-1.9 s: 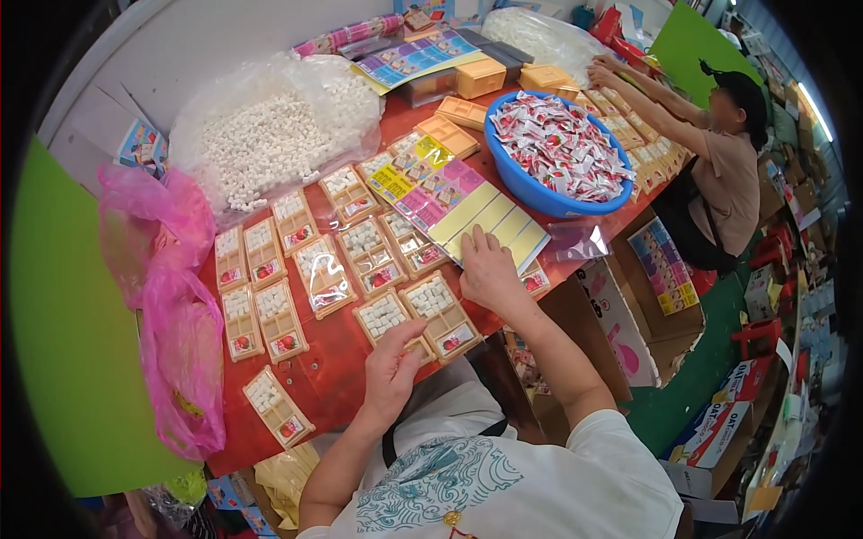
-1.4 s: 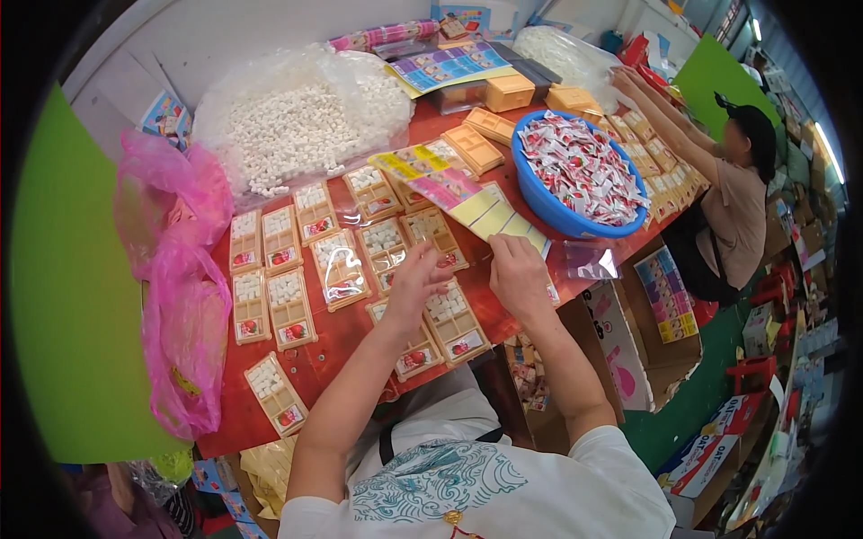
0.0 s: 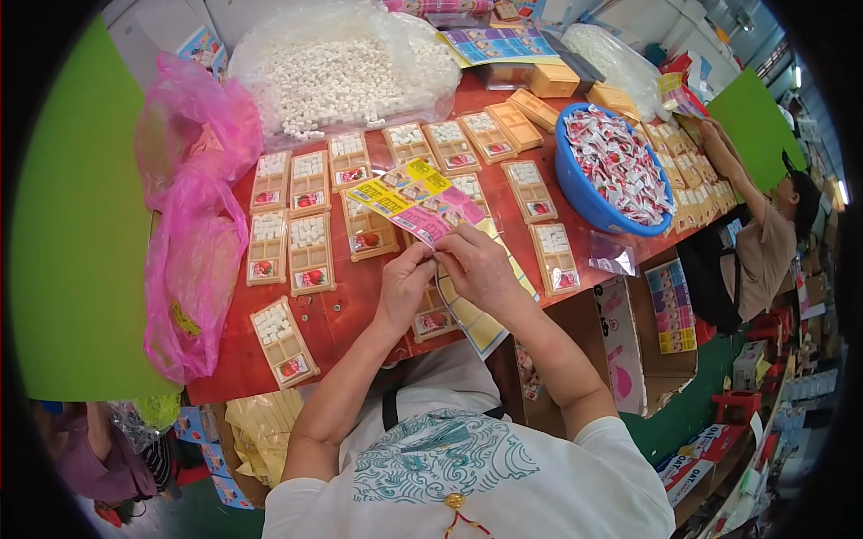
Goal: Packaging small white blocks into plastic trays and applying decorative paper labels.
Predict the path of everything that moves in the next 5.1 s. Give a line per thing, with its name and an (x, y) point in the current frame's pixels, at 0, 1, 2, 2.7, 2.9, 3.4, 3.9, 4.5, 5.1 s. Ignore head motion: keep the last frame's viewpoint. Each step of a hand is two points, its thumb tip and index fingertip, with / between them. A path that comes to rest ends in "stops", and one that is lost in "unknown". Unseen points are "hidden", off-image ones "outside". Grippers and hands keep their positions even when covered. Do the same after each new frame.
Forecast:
yellow sticker backing sheet: (445, 243) (450, 269) (448, 263) (498, 216) (486, 226) (484, 213) stops
pink label strip: (442, 222) (454, 233) (450, 223) (645, 118) (629, 136) (416, 245) (322, 323) (316, 350) (305, 338)
pink label strip: (425, 209) (444, 217) (433, 214) (478, 171) (473, 183) stops
left hand: (433, 261)/(439, 259) (433, 270)/(438, 273) (431, 273)/(440, 271) (447, 229)/(451, 227) (462, 239)/(460, 213) (433, 249)/(428, 215) (305, 314)/(321, 283) (299, 355)/(293, 316) (340, 377)/(345, 378)
right hand: (442, 254)/(442, 247) (445, 260)/(444, 255) (455, 240)/(453, 240) (674, 133)/(669, 124) (646, 142)/(640, 137) (441, 253)/(432, 246) (342, 316)/(340, 301) (315, 345)/(312, 339) (333, 370)/(310, 356)

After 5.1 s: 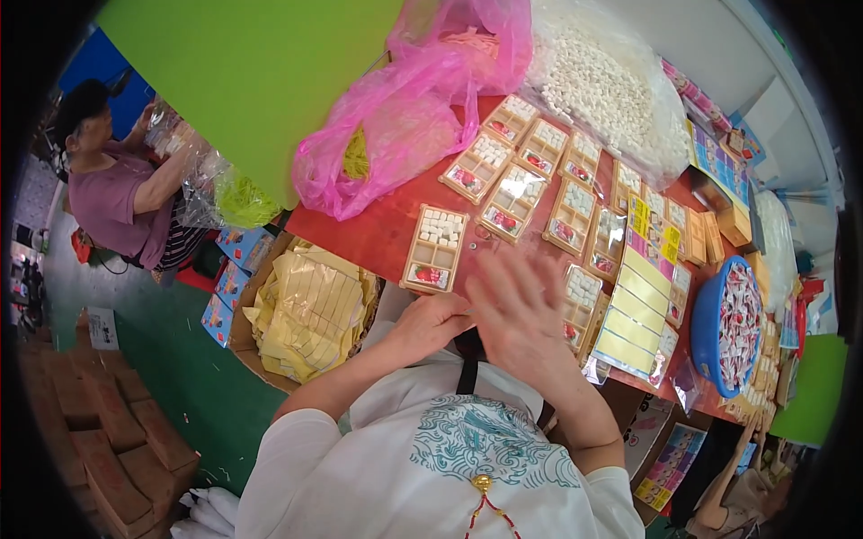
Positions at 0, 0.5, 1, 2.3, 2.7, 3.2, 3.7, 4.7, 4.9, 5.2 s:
pink label strip: (481, 264) (481, 250) (442, 230) (411, 275) (422, 284) (427, 296) (430, 299) (425, 299) (425, 294) (434, 288)
tan plastic tray of white blocks: (436, 249) (436, 249) (436, 249) (413, 286) (428, 285) (437, 289) (437, 291) (428, 290) (425, 285) (432, 276)
left hand: (471, 317)/(467, 319) (412, 272)/(410, 248) (383, 273)/(371, 251) (400, 307)/(413, 296) (410, 306)/(424, 296) (419, 307)/(433, 299) (421, 317)/(432, 302) (406, 307)/(421, 300) (401, 305)/(413, 293) (408, 299)/(418, 283)
right hand: (491, 308)/(487, 283) (496, 260)/(493, 261) (460, 234)/(456, 236) (428, 274)/(425, 279) (443, 287)/(445, 286) (446, 298)/(451, 293) (442, 298)/(449, 291) (461, 292)/(472, 253) (486, 296)/(505, 256) (456, 329)/(455, 311)

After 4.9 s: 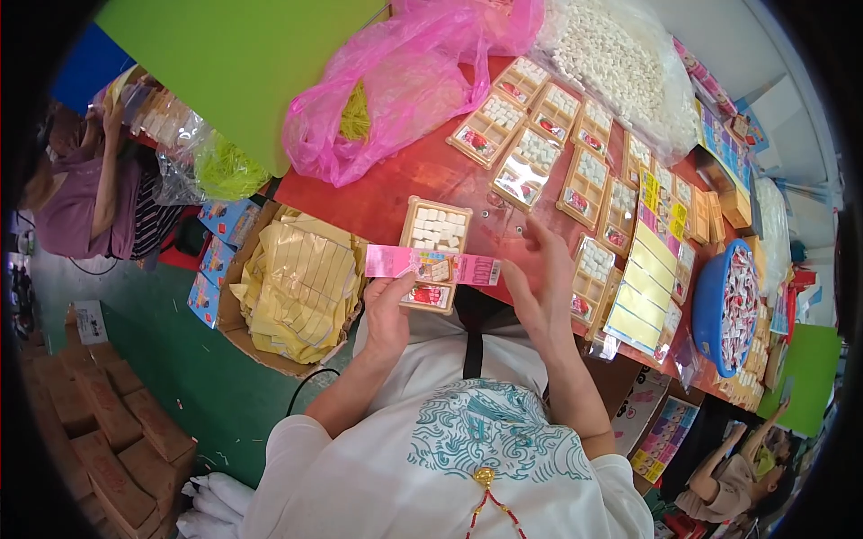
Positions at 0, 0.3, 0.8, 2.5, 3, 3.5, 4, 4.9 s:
pink label strip: (433, 265) (444, 259) (503, 266) (505, 276) (494, 292) (486, 321) (480, 320) (492, 283)
tan plastic tray of white blocks: (434, 256) (444, 246) (507, 252) (504, 265) (488, 272) (474, 316) (472, 323) (481, 274)
left hand: (407, 278)/(419, 264) (415, 272)/(426, 253) (452, 275)/(464, 257) (466, 266)/(476, 262) (465, 285)/(475, 259) (493, 316)/(483, 303) (493, 321)/(489, 307) (480, 293)/(490, 264)
right hand: (503, 268)/(525, 226) (469, 304)/(466, 283) (512, 271)/(506, 256) (507, 286)/(504, 262) (546, 285)/(541, 278) (495, 318)/(497, 314) (481, 323)/(489, 316) (486, 298)/(494, 292)

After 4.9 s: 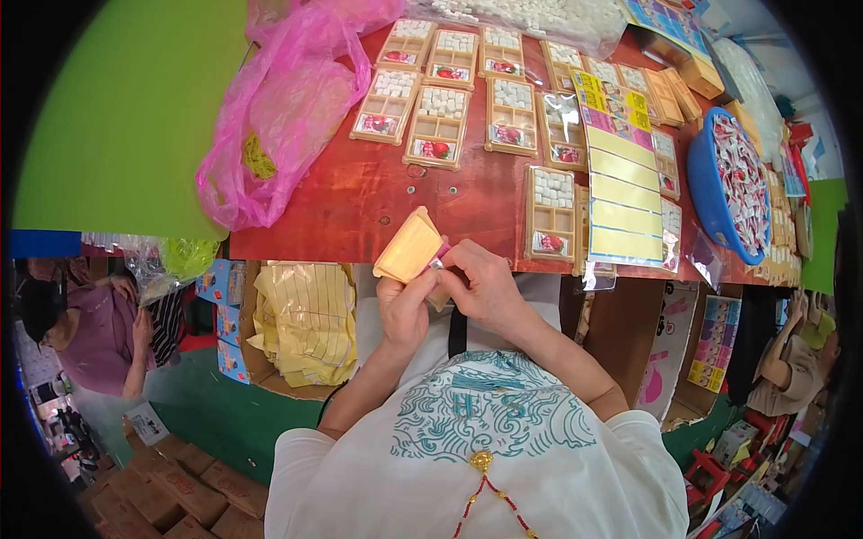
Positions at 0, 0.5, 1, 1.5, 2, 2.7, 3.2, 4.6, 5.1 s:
pink label strip: (440, 257) (432, 266) (436, 270) (501, 300) (599, 343) hidden hidden hidden hidden
tan plastic tray of white blocks: (415, 256) (413, 258) (421, 259) (485, 288) (601, 342) hidden hidden hidden hidden
tan plastic tray of white blocks: (550, 213) (550, 213) (550, 213) (550, 213) (550, 213) (549, 209) (520, 207) (478, 229) (477, 223)
left hand: (429, 272)/(430, 239) (422, 267)/(420, 245) (418, 259)/(416, 235) (484, 296)/(491, 269) (516, 326)/(532, 310) (537, 264)/(549, 231) (494, 269)/(505, 238) (477, 263)/(483, 235) (478, 274)/(475, 222)
right hand: (440, 275)/(447, 265) (446, 270)/(451, 261) (439, 274)/(447, 255) (497, 308)/(501, 293) (598, 344)/(601, 341) (556, 281)/(567, 253) (518, 269)/(528, 235) (504, 238)/(501, 206) (489, 266)/(490, 219)

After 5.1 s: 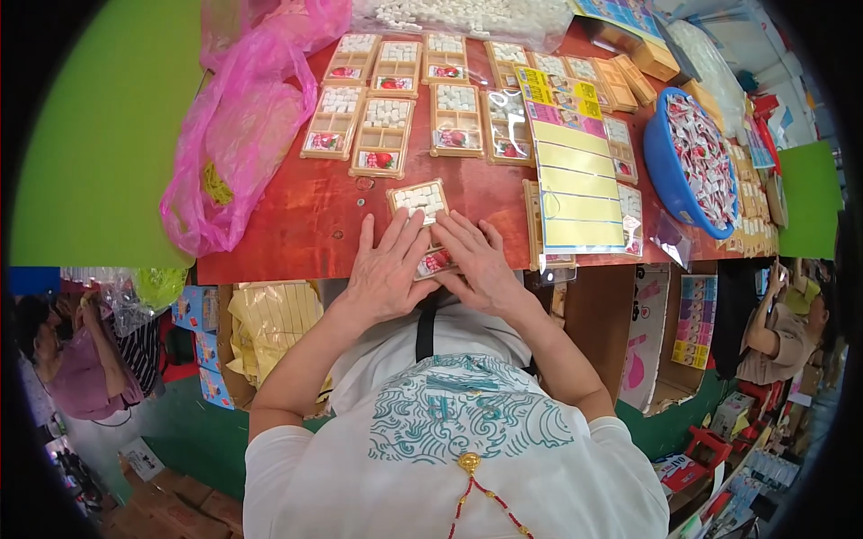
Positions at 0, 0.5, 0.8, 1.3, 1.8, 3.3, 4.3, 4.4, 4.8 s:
yellow sticker backing sheet: (574, 159) (574, 159) (568, 160) (567, 167) (543, 211) (527, 241) (568, 157) (572, 138) (561, 160)
pink label strip: (565, 121) (565, 121) (561, 118) (562, 133) (540, 171) (514, 210) (683, 164) (710, 195) (644, 208)
left hand: (433, 280)/(423, 230) (408, 275)/(402, 226) (409, 265)/(403, 227) (510, 169)/(521, 168) (514, 183)/(526, 168) (503, 229)/(499, 228) (506, 134)/(507, 131) (516, 119)/(517, 118) (562, 177)/(537, 111)
right hand: (442, 272)/(438, 226) (497, 272)/(506, 233) (551, 257)/(557, 239) (569, 277)/(570, 271) (549, 278)/(551, 261) (520, 230)/(523, 224) (732, 210)/(730, 188) (749, 233)/(750, 210) (676, 213)/(671, 206)

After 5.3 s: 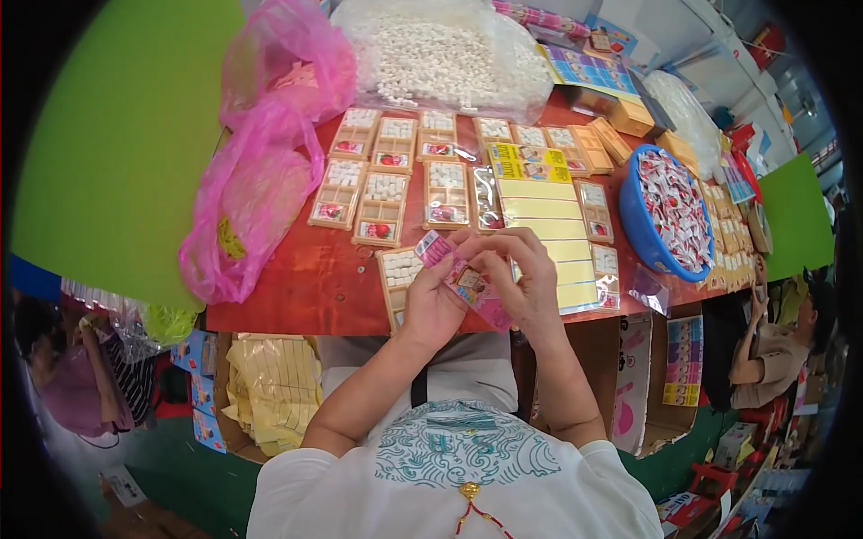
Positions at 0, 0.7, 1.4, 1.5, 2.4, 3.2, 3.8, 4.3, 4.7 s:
pink label strip: (465, 280) (447, 258) (420, 330) (418, 324) (406, 295) (402, 299) (409, 293) (413, 308) (421, 315)
tan plastic tray of white blocks: (403, 287) (403, 287) (403, 287) (403, 287) (403, 287) (403, 287) (403, 287) (410, 298) (416, 306)
left hand: (453, 255)/(468, 233) (437, 289)/(447, 276) (404, 338)/(405, 332) (393, 330)/(394, 323) (420, 364)/(424, 350) (418, 333)/(412, 310) (418, 330)/(413, 303) (419, 347)/(415, 320) (410, 350)/(413, 329)
right hand: (492, 256)/(486, 248) (468, 253)/(467, 237) (445, 330)/(442, 328) (455, 323)/(454, 320) (416, 284)/(421, 281) (410, 287)/(412, 283) (435, 304)/(418, 282) (420, 270)/(422, 256) (420, 278)/(419, 264)

